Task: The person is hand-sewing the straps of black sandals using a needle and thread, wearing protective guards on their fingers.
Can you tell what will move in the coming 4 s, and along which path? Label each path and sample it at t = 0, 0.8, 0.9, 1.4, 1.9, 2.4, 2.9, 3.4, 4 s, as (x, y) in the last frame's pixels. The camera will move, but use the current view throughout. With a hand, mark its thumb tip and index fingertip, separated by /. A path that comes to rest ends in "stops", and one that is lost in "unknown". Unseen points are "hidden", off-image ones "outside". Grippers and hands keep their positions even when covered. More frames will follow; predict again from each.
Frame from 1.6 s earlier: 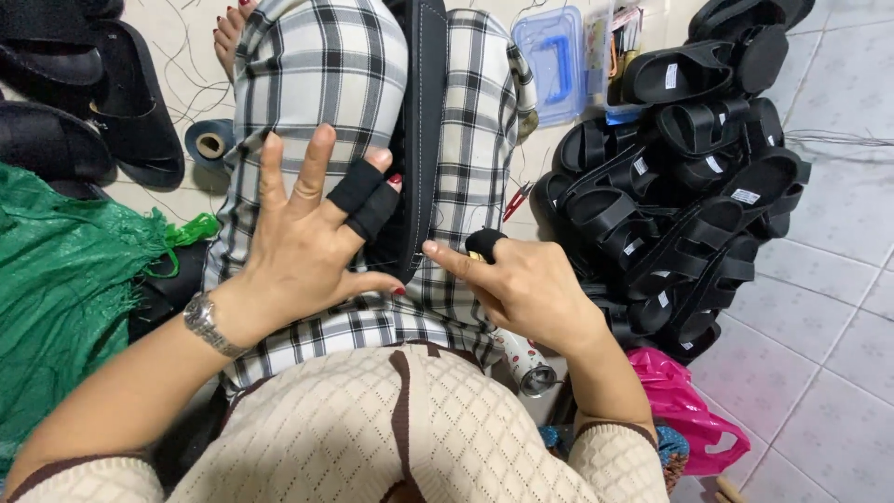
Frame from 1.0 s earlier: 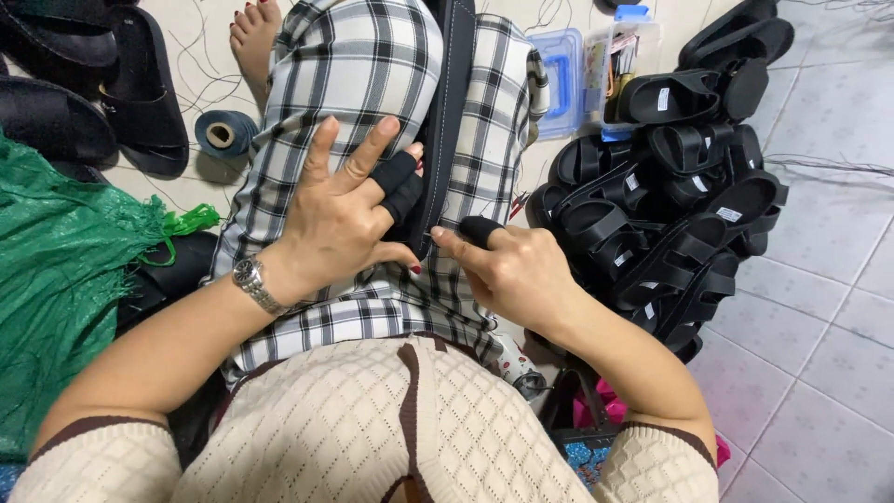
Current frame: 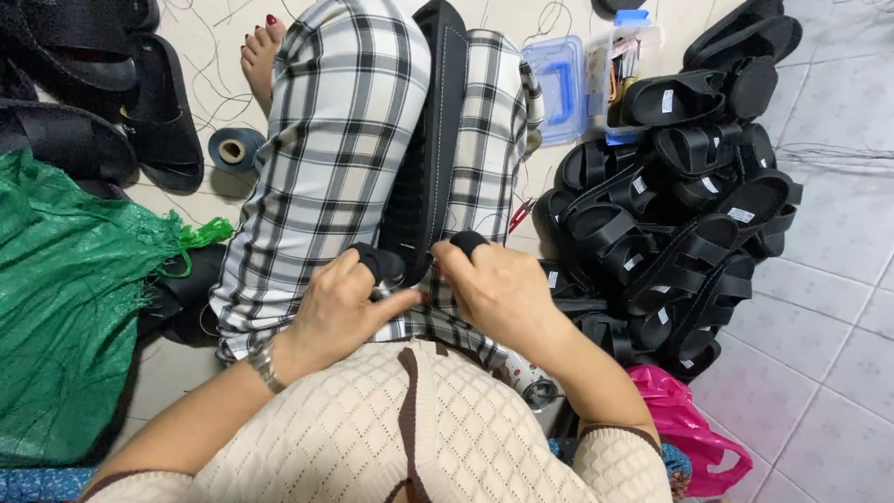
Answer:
wooden-handled sewing awl: (458, 257) hidden hidden hidden (458, 259) (478, 269) (478, 272) (478, 274) (512, 259)
thin sewing thread: (397, 279) (397, 281) (395, 274) (399, 277) (404, 248) (402, 247) (411, 257) (428, 264) (436, 287)
left hand: (412, 296)/(392, 278) (417, 296)/(388, 279) (394, 308)/(388, 281) (407, 292)/(385, 277) (383, 268)/(360, 271) (384, 257)/(380, 237) (412, 284)/(379, 279) (411, 289)/(385, 221) (402, 275)/(389, 217)
right hand: (448, 268)/(440, 254) (452, 272)/(434, 254) (455, 272)/(439, 255) (446, 268)/(436, 251) (448, 269)/(444, 251) (489, 241)/(478, 268) (460, 280)/(441, 255) (454, 274)/(460, 255) (502, 246)/(492, 248)

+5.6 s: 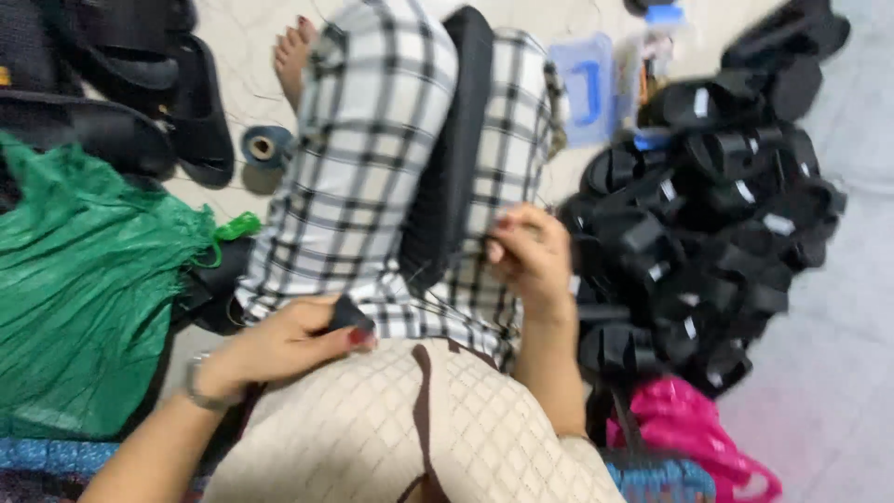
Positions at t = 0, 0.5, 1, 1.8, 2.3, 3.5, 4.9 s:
wooden-handled sewing awl: hidden (606, 228) (494, 263) (500, 259) (500, 262) (474, 261) hidden
thin sewing thread: (426, 291) (360, 268) (379, 265) (421, 258) hidden (423, 263) (467, 270)
right hand: (503, 227)/(509, 231) (591, 234)/(602, 211) (495, 277)/(461, 250) (494, 276)/(463, 249) (504, 282)/(464, 245) (480, 277)/(471, 261) (551, 338)/(508, 281)

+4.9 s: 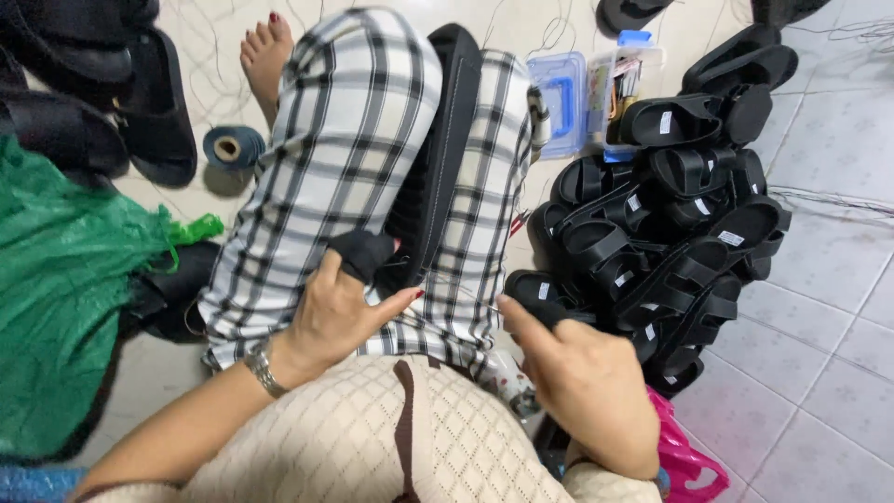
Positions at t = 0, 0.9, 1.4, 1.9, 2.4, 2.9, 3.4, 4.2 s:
black sandal with white stitching: (437, 159) (435, 179) stops
wooden-handled sewing awl: hidden hidden (472, 286) (509, 278) (490, 245) stops
thin sewing thread: (450, 284) (411, 267) (431, 275) (429, 281) hidden hidden hidden hidden
left hand: (416, 296)/(380, 261) (350, 274)/(314, 244) (383, 300)/(343, 299) (401, 303)/(352, 303) (394, 316)/(352, 324) (401, 314)/(367, 314) stops
right hand: (532, 350)/(491, 295) (510, 274)/(499, 261) (451, 284)/(457, 248) (477, 270)/(471, 281) (461, 226)/(459, 239) stops

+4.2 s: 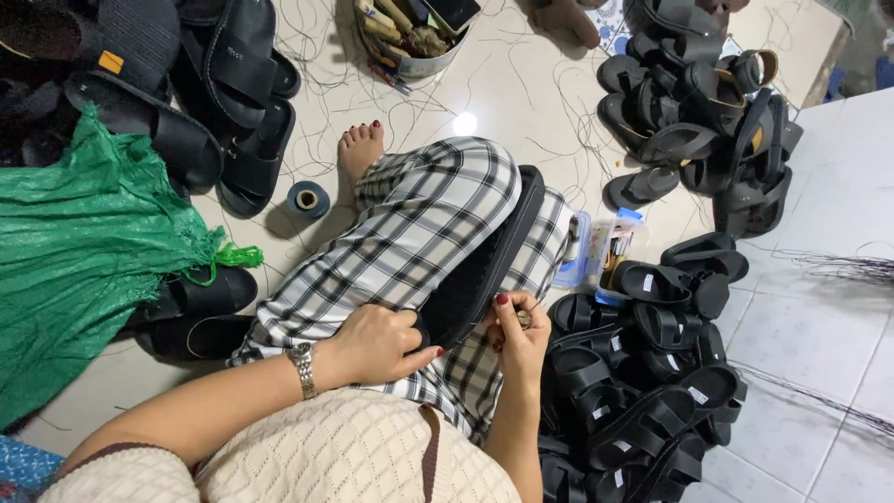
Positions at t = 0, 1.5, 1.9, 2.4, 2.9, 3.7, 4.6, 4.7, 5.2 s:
black sandal with white stitching: (487, 265) (487, 265) (487, 265) (487, 265) (487, 265) (487, 265) (503, 243) stops
wooden-handled sewing awl: (524, 317) (524, 318) (522, 317) (521, 317) (518, 321) (508, 338) (507, 337) (502, 332) (491, 329)
thin sewing thread: hidden hidden hidden hidden hidden (434, 307) (458, 316) stops
left hand: (435, 357)/(401, 354) (435, 358)/(400, 355) (436, 358)/(399, 354) (435, 356)/(398, 352) (432, 363)/(394, 355) (357, 264)/(340, 208) (447, 345)/(473, 275) (447, 344)/(452, 284) (451, 327)/(437, 307)
right hand: (504, 296)/(498, 306) (505, 297)/(499, 306) (502, 296)/(497, 305) (502, 296)/(498, 304) (503, 297)/(498, 306) (497, 353)/(488, 320) (502, 357)/(486, 314) (500, 352)/(484, 312) (493, 338)/(498, 326)

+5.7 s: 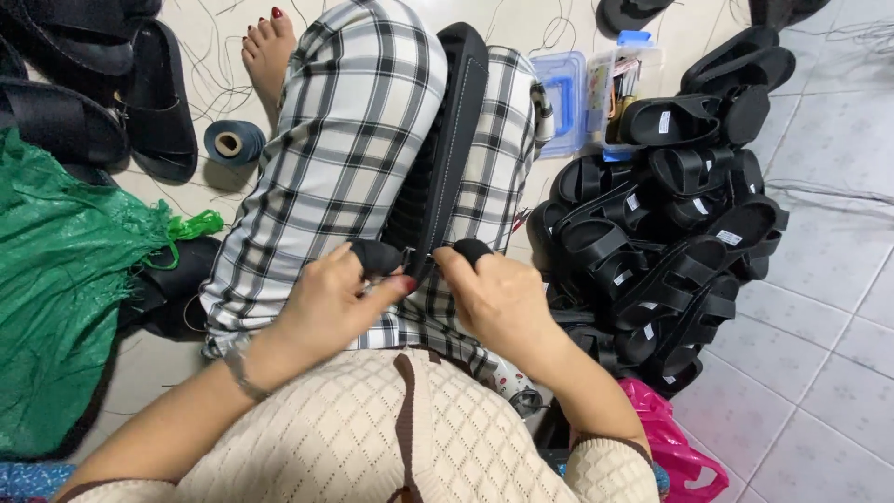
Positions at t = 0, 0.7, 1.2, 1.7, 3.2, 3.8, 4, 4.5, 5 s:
wooden-handled sewing awl: (471, 276) (491, 293) (484, 292) (478, 292) (483, 262) (471, 251) (484, 261) stops
thin sewing thread: (405, 261) (433, 272) (411, 256) (432, 274) (460, 271) stops
left hand: (400, 299)/(387, 287) (421, 293)/(410, 226) (330, 255)/(329, 230) (381, 310)/(359, 311) (417, 295)/(436, 169) (424, 288)/(420, 186) (404, 297)/(407, 203) (399, 281)/(395, 218) (401, 277)/(396, 216)
right hand: (453, 276)/(442, 256) (449, 308)/(452, 305) (511, 265)/(508, 244) (454, 284)/(449, 271) (484, 276)/(447, 242) (449, 270)/(443, 238) (555, 485)/(529, 480) (580, 500)/(573, 470) (581, 487)/(560, 459)

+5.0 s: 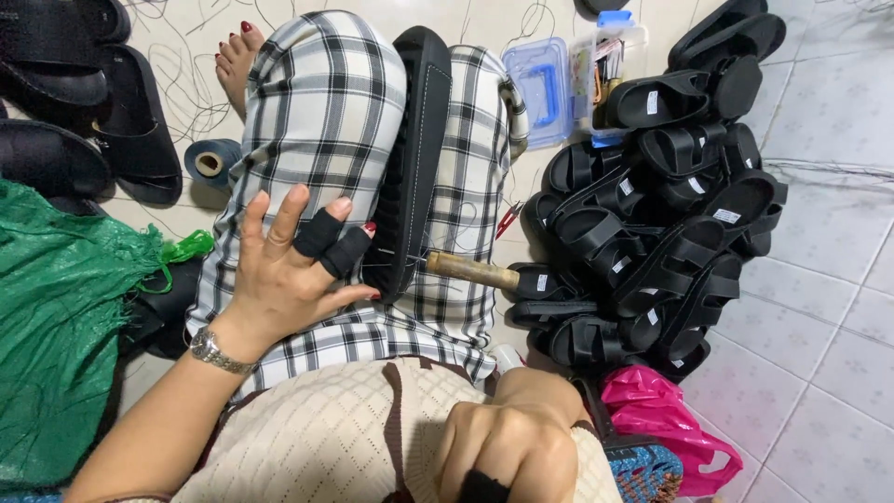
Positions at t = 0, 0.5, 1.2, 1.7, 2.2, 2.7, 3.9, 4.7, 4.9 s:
black sandal with white stitching: (412, 162) (392, 162) (408, 165) (413, 166) (415, 181) (400, 180) (400, 180) (411, 175) (415, 171)
wooden-handled sewing awl: (464, 268) (464, 268) (469, 276) (473, 281) (476, 325) (633, 269) hidden (460, 268) (455, 277)
thin sewing thread: (436, 282) (370, 278) (390, 268) (407, 293) (421, 308) (415, 263) (417, 284) (383, 272) (383, 272)
left hand: (382, 290)/(368, 231) (356, 299)/(336, 295) (401, 296)/(363, 276) (408, 300)/(369, 254) (406, 310)/(370, 282) (197, 229)/(125, 211) (232, 297)/(248, 286) (392, 322)/(402, 187) (398, 319)/(400, 196)
right hand: outside/(533, 484) (433, 334)/(430, 315) (460, 296)/(428, 274) (430, 301)/(431, 294) (457, 335)/(445, 323) (611, 225)/(607, 238) (514, 226)/(519, 190) (461, 286)/(419, 256) (465, 297)/(420, 259)

